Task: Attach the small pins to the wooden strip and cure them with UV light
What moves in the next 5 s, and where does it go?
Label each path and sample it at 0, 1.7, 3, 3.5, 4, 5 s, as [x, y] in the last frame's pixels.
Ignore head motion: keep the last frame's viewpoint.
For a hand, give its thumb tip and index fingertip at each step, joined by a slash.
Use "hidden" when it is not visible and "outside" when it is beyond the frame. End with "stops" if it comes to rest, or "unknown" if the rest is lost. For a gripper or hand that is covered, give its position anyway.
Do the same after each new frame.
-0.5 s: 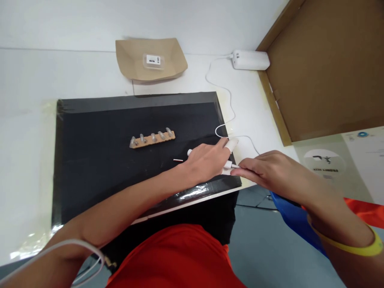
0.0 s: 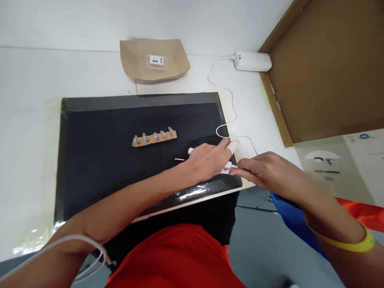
white corded UV light pen: [214, 160] hidden [220, 159] [220, 159] [212, 174] [204, 153]
right hand: [233, 173]/[247, 176] [234, 167]/[228, 170] [201, 164]/[207, 150] [225, 154]/[224, 150] [206, 179]/[211, 151] [188, 161]/[198, 149]

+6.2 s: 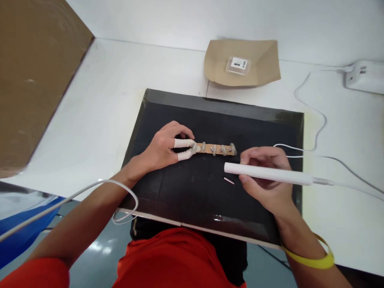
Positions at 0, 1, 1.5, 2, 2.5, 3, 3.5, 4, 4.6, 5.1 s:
white corded UV light pen: [267, 174] [273, 194] [278, 191] [276, 198] [280, 205] [261, 246] [230, 236] [242, 234] [275, 209] [268, 221]
small gray nail tip on a pin stand: [196, 148] [215, 178] [214, 179] [214, 183] [215, 187] [217, 180] [216, 178] [216, 181] [216, 218] [206, 231]
left hand: [195, 148]/[194, 147] [211, 179]/[214, 180] [213, 181]/[213, 177] [215, 182]/[212, 171] [214, 185]/[213, 173] [214, 180]/[214, 176] [213, 178]/[210, 172] [215, 179]/[212, 173] [211, 216]/[216, 214] [200, 229]/[209, 229]
right hand: [237, 173]/[253, 158] [239, 193]/[265, 160] [243, 189]/[269, 159] [243, 192]/[261, 167] [246, 197]/[262, 169] [232, 220]/[270, 213] [212, 212]/[240, 213] [222, 209]/[253, 207] [249, 212]/[259, 169] [243, 226]/[248, 177]

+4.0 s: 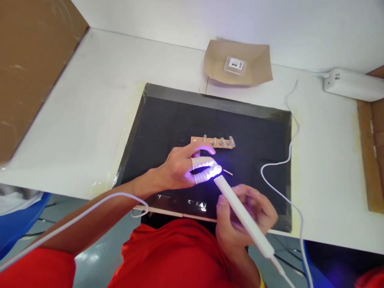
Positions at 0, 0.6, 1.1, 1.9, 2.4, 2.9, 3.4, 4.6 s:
white corded UV light pen: [243, 215] [271, 191] [266, 200] [265, 209] [234, 207] [257, 198] [257, 183] [273, 183]
small gray nail tip on a pin stand: [218, 170] [219, 202] [211, 215] [218, 181] [214, 163] [215, 173] [217, 182] [218, 174]
left hand: [216, 169]/[213, 164] [213, 203]/[218, 200] [204, 214]/[213, 214] [216, 179]/[215, 175] [214, 159]/[211, 155] [215, 168]/[212, 166] [216, 181]/[216, 181] [218, 172]/[215, 170]
right hand: [222, 197]/[252, 190] [248, 195]/[256, 158] [244, 207]/[248, 164] [236, 201]/[256, 176] [215, 193]/[238, 182] [231, 184]/[267, 170] [233, 185]/[267, 145] [241, 186]/[282, 143]

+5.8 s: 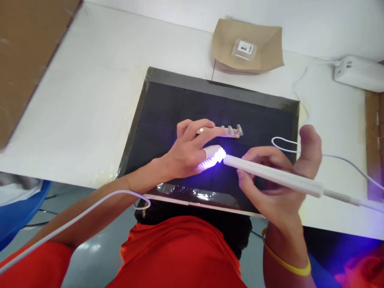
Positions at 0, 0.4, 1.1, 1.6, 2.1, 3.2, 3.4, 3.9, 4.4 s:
white corded UV light pen: [272, 174] [285, 178] [282, 177] [286, 177] [330, 170] [296, 149] [314, 143] outside [332, 148]
small gray nail tip on a pin stand: [221, 154] [201, 127] stops
left hand: [218, 149]/[213, 149] [198, 125]/[197, 127] [199, 135]/[200, 124] [196, 124]/[206, 88] unknown
right hand: [237, 172]/[308, 121] [250, 173]/[305, 137] [252, 172]/[297, 142] [255, 172]/[296, 144] [294, 150]/[317, 149] [283, 134]/[288, 131] [298, 128]/[306, 127] [320, 136]/[361, 131] [298, 130]/[318, 125]

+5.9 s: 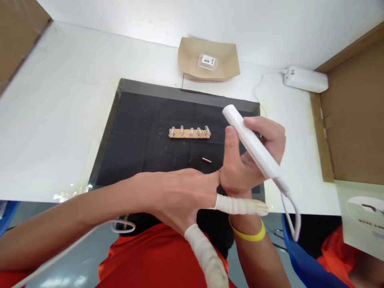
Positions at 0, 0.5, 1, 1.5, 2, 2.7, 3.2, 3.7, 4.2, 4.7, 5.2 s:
white corded UV light pen: [251, 142] [263, 136] [249, 139] [255, 141] [279, 146] [272, 150] [266, 152] [263, 161] [238, 166] stops
left hand: [195, 277]/[250, 208] [197, 265]/[253, 203] [198, 263]/[255, 200] [201, 266]/[255, 200] outside/[260, 208] [195, 286]/[264, 214] [204, 197]/[221, 173] [181, 147]/[180, 117] [180, 140]/[179, 128] [181, 136]/[180, 134] [181, 134]/[180, 134]
right hand: [235, 129]/[246, 122] [242, 128]/[254, 120] [232, 130]/[241, 125] [236, 130]/[250, 124] [258, 136]/[272, 135] [253, 140]/[266, 139] [249, 142]/[261, 141] [243, 152]/[256, 148] [219, 164]/[232, 156] stops

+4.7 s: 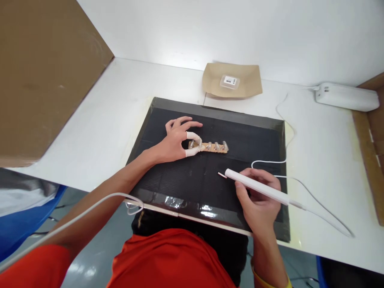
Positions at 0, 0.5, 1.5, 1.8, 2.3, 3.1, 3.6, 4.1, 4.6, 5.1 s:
white corded UV light pen: [257, 186] [256, 186] [258, 189] [265, 191] [262, 202] [259, 200] [260, 199] [264, 221] [255, 232] [255, 228]
small gray nail tip on a pin stand: [200, 144] [201, 144] [199, 151] [198, 191] [215, 187] [215, 190] [215, 188] [216, 186] [218, 184] [220, 186]
left hand: [199, 148]/[198, 145] [199, 146]/[198, 146] [195, 149]/[196, 150] [197, 186]/[197, 184] [215, 183]/[214, 181] [215, 188]/[215, 185] [216, 187]/[215, 184] [215, 183]/[214, 181] [216, 180]/[217, 177] [216, 183]/[217, 180]
right hand: [236, 181]/[252, 171] [234, 181]/[250, 171] [236, 184]/[254, 172] [242, 186]/[263, 171] [240, 195]/[265, 179] [238, 192]/[264, 179] [237, 191]/[264, 180] [236, 201]/[272, 199] [233, 210]/[264, 212] [233, 207]/[268, 212]

